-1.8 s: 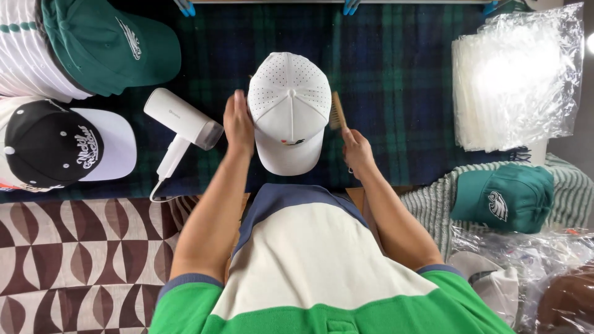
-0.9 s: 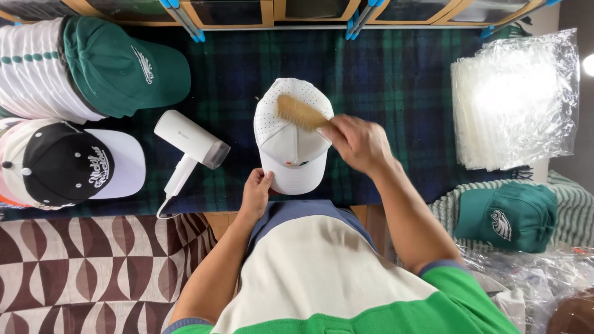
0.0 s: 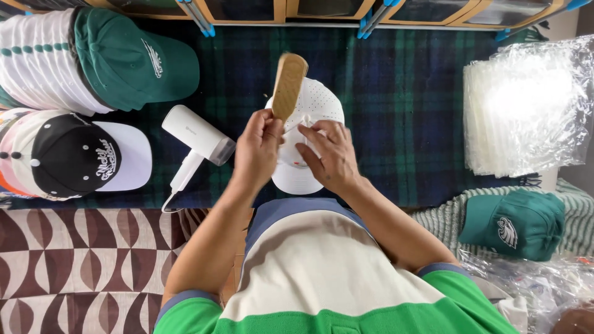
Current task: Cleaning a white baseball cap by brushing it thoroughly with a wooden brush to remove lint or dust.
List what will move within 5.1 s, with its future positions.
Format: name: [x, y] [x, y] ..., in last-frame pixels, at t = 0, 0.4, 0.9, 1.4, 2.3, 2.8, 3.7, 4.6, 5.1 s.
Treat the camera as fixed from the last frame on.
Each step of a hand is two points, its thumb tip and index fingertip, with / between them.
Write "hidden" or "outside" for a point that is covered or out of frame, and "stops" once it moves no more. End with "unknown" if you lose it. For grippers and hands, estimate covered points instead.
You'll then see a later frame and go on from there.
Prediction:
wooden bristle brush: [287, 90] [271, 84] [282, 78] [278, 84] [313, 95] [282, 120] [302, 119] [270, 76] [299, 94]
left hand: [279, 120]/[280, 114] [252, 90]/[251, 97] [266, 90]/[261, 91] [268, 94]/[260, 91] [297, 113]/[296, 92] [276, 153]/[271, 131] [275, 146]/[283, 125] [253, 87]/[258, 78] [274, 108]/[283, 93]
right hand: [299, 143]/[301, 127] [310, 138]/[308, 130] [311, 143]/[309, 132] [313, 140]/[310, 131] [330, 129]/[334, 113] [327, 106]/[329, 88] [326, 94]/[325, 82] [338, 99]/[334, 95] [342, 106]/[337, 100]

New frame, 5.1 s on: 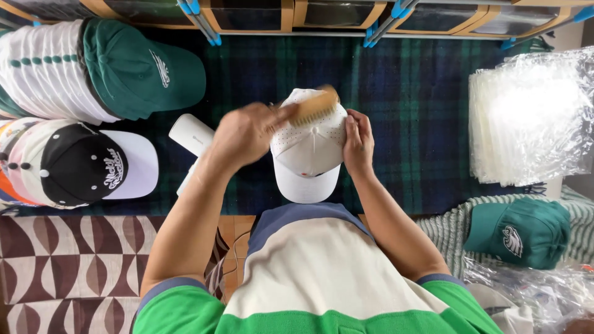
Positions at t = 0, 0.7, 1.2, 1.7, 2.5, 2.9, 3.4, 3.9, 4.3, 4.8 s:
wooden bristle brush: [311, 108] [291, 89] [259, 137] [271, 153] [277, 131] [304, 147] [311, 115] [334, 99] [285, 66] [278, 188]
left hand: [285, 121]/[295, 107] [272, 96]/[273, 97] [252, 160]/[246, 142] [273, 184]/[259, 166] [279, 165]/[265, 145] [285, 173]/[290, 158] [285, 137]/[291, 118] [314, 106]/[315, 112] [276, 100]/[278, 97] [313, 210]/[310, 197]
right hand: [352, 117]/[347, 111] [357, 125]/[349, 124] [339, 111]/[336, 100] [346, 109]/[338, 100] [348, 108]/[339, 100] [346, 109]/[340, 103] [346, 108]/[338, 102] [351, 111]/[346, 108] [338, 142]/[335, 140] [300, 213]/[302, 185]

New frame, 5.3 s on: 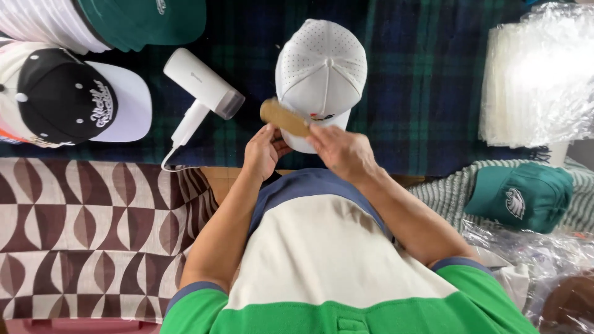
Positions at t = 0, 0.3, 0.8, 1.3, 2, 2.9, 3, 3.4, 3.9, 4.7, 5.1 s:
wooden bristle brush: [287, 120] [286, 134] [359, 137] [368, 131] [317, 150] [376, 79] [380, 80] [374, 102] [374, 87] [370, 86] [369, 65]
left hand: [269, 125]/[280, 123] [250, 125]/[280, 126] [277, 130]/[283, 128] [280, 132]/[282, 130] [279, 131]/[283, 131] [281, 131]/[284, 130] [280, 130]/[282, 126] [296, 40]/[297, 26] [285, 32]/[295, 28] [317, 87]/[304, 56] [317, 89]/[305, 57]
right hand: [310, 138]/[307, 127] [306, 151]/[305, 139] [376, 153]/[382, 151] [384, 139]/[389, 138] [342, 149]/[346, 147] [386, 102]/[374, 116] [388, 107]/[373, 121] [371, 138]/[370, 127] [378, 116]/[370, 117] [375, 109]/[368, 114] [379, 85]/[369, 97]

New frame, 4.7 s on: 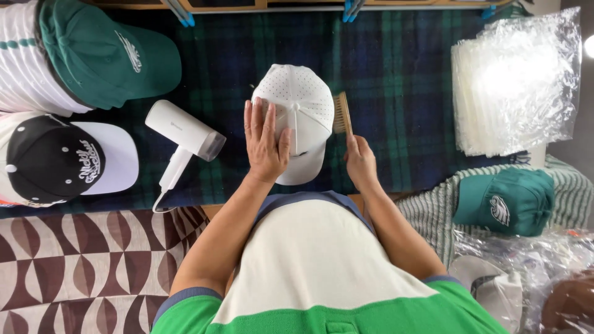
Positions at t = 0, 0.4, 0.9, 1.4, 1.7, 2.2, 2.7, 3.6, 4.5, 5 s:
wooden bristle brush: [343, 115] [340, 97] [318, 70] [271, 42] [272, 68] [295, 61] [286, 66] [273, 52] [294, 80] [280, 100]
left hand: [289, 129]/[272, 104] [290, 130]/[273, 104] [287, 132]/[272, 106] [275, 86]/[274, 74] [256, 85]/[243, 93] [275, 55]/[270, 68] [265, 72]/[262, 76] [247, 60]/[242, 75] [276, 90]/[263, 102] [268, 123]/[263, 135]
right hand: [351, 136]/[346, 140] [351, 115]/[344, 125] [338, 80]/[339, 95] [288, 114]/[286, 88] [308, 120]/[308, 113] [308, 122]/[308, 114] [308, 122]/[309, 113] [307, 124]/[309, 115] [332, 99]/[326, 94] [319, 87]/[316, 75]

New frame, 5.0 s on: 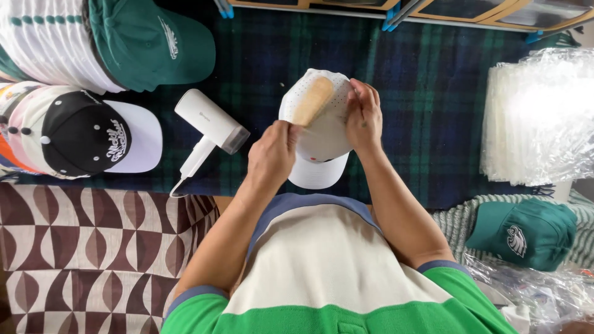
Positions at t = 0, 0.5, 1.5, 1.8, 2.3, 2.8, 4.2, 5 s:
wooden bristle brush: [312, 103] [271, 118] [265, 118] [278, 87] [280, 84] [271, 130] [281, 161] [288, 169]
left hand: [297, 125]/[289, 136] [266, 139]/[277, 149] [257, 139]/[263, 154] [264, 105]/[253, 120] [261, 87]/[257, 96] [269, 152]/[275, 164] [298, 183]/[298, 179] [247, 162]/[282, 164]
right hand: [353, 94]/[351, 82] [355, 91]/[352, 79] [355, 92]/[352, 79] [352, 94]/[350, 81] [360, 91]/[354, 83] [362, 90]/[356, 83] [309, 194]/[305, 171] [305, 189]/[316, 186]

